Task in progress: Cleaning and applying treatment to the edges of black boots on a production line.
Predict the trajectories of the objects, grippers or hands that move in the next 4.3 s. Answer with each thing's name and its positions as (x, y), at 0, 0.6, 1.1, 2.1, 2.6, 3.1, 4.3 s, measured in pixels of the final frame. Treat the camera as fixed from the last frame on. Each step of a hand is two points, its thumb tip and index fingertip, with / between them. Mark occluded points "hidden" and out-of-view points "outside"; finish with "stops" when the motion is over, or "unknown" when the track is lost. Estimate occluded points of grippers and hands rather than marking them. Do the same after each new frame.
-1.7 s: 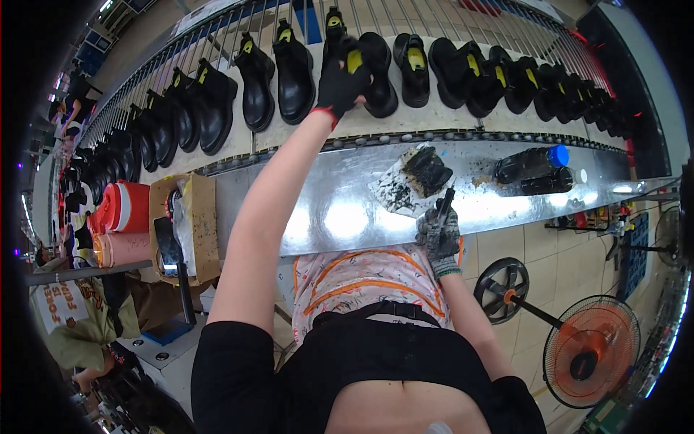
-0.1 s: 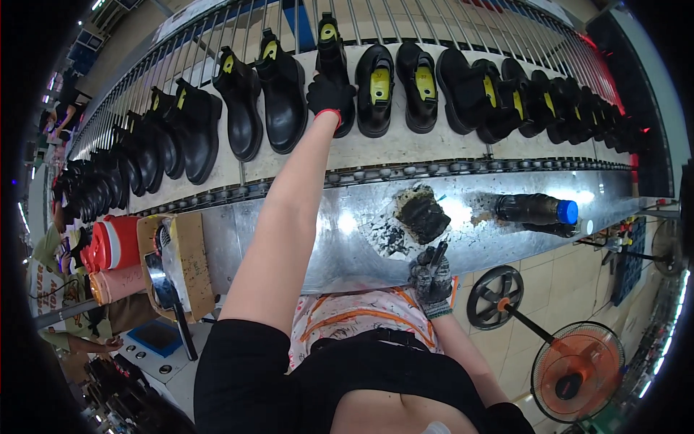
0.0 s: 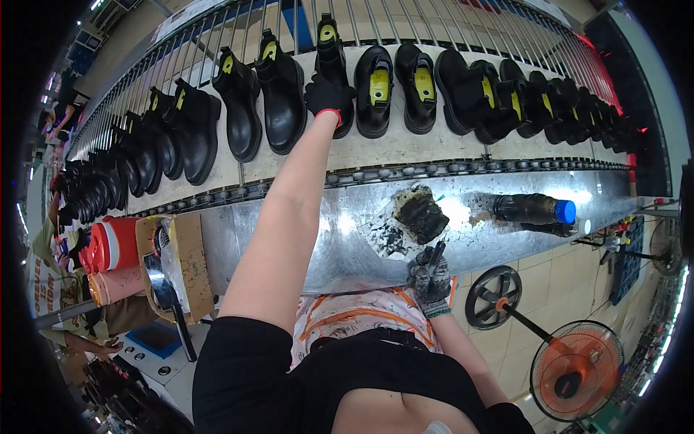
black ankle boot: (331, 67) (301, 184) (291, 261) (290, 282) (290, 290) (293, 287) (267, 236)
black and white applicator pen: (435, 258) (441, 247) (440, 259) (388, 269) (369, 266) (369, 277) (341, 270)
left hand: (352, 91)/(312, 75) (310, 212)/(278, 185) (269, 214)/(278, 191) (217, 258)/(279, 274) (218, 275)/(283, 281) (222, 272)/(289, 278) (179, 214)/(226, 225)
right hand: (419, 267)/(424, 250) (422, 258)/(433, 239) (442, 263)/(455, 245) (401, 305)/(382, 277) (400, 305)/(367, 282) (396, 320)/(376, 287) (358, 286)/(342, 274)

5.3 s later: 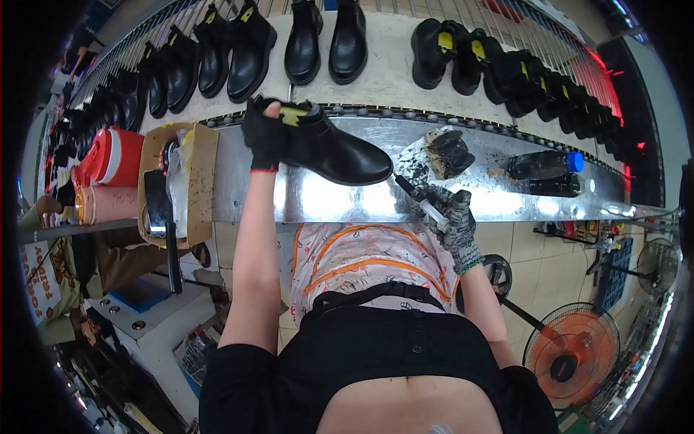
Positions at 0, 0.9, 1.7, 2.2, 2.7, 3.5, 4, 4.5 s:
black ankle boot: (325, 146) (361, 183) (378, 175) (376, 155) (402, 56) (404, 41) (409, 40) (416, 44)
black ankle boot: (348, 41) (348, 41) (348, 41) (348, 41) (348, 41) (348, 41) (348, 41) (369, 26)
black and white applicator pen: (421, 200) (418, 199) (450, 241) (434, 238) (459, 198) (455, 209) stops
left hand: (276, 100)/(262, 96) (342, 217)/(325, 186) (360, 201)/(362, 183) (334, 173)/(355, 169) (393, 60)/(386, 53) (415, 38)/(395, 21) (417, 47)/(400, 12) (372, 31)/(337, 22)
right hand: (463, 189)/(422, 191) (427, 203)/(415, 198) (468, 271)/(448, 251) (435, 260)/(436, 240) (442, 200)/(458, 188) (434, 211)/(447, 198) (435, 214)/(444, 203) (436, 215)/(443, 204)

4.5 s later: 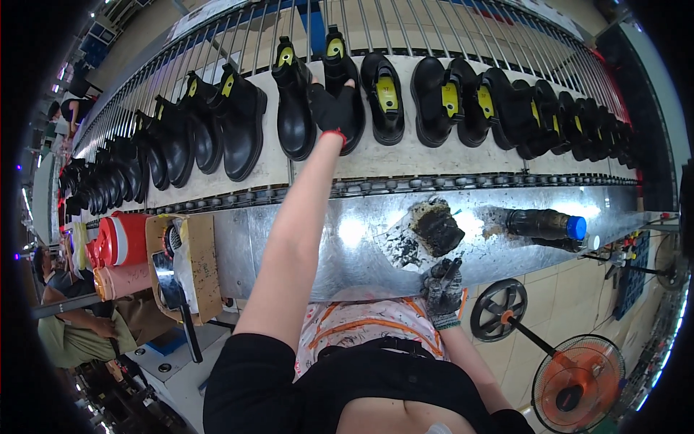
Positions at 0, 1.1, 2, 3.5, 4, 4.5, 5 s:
black ankle boot: (342, 87) (314, 253) (308, 262) (332, 305) (318, 296) (286, 252) (284, 227)
black and white applicator pen: (450, 275) (448, 273) (448, 265) (409, 297) (402, 294) (358, 276) (368, 275)
left hand: (350, 84)/(311, 78) (260, 201)/(278, 176) (204, 243)/(270, 245) (247, 313)/(324, 297) (238, 293)/(308, 277) (195, 221)/(257, 235) (194, 190)/(244, 198)
right hand: (431, 277)/(439, 264) (433, 284)/(448, 261) (442, 275)/(454, 254) (431, 326)/(405, 305) (409, 334)/(399, 308) (369, 310)/(361, 280) (378, 291)/(365, 280)

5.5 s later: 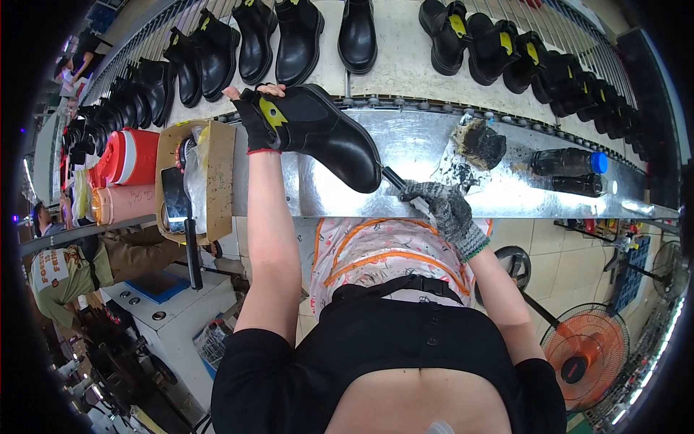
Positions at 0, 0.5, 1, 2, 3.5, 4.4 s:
black ankle boot: (320, 132) (333, 132) (345, 156) (369, 181) (399, 135) (427, 35)
black ankle boot: (357, 35) (357, 35) (357, 35) (357, 35) (357, 35) (378, 13)
black and white applicator pen: (410, 193) (428, 191) (441, 176) (418, 196) (478, 194) (467, 206)
left hand: (217, 95)/(270, 97) (274, 86)/(274, 82) (326, 148)/(282, 138) (346, 229)/(322, 197) (370, 172)/(377, 147) (386, 22)/(362, 8)
right hand: (417, 200)/(405, 194) (453, 175)/(428, 182) (447, 177)/(437, 171) (428, 207)/(419, 197) (458, 205)/(465, 193) (451, 213)/(468, 190)

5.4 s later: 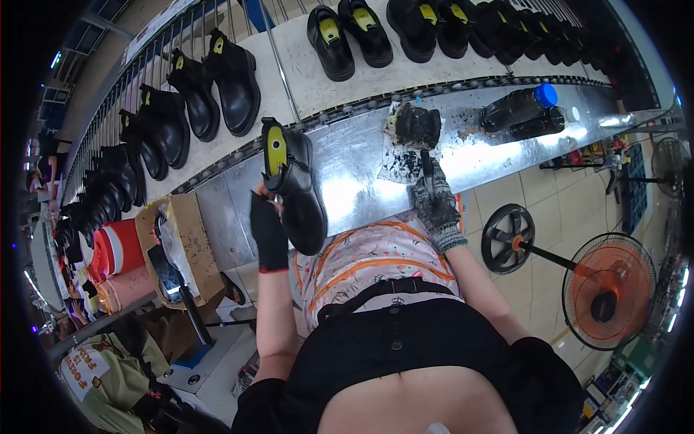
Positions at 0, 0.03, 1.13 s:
black ankle boot: (295, 187) (296, 187) (263, 211)
black and white applicator pen: (427, 173) (427, 173) (396, 183)
left hand: (280, 196)/(266, 173) (265, 188)/(261, 165) (199, 190)/(259, 205)
right hand: (420, 187)/(430, 162) (421, 189)/(430, 163) (415, 211)/(406, 182)

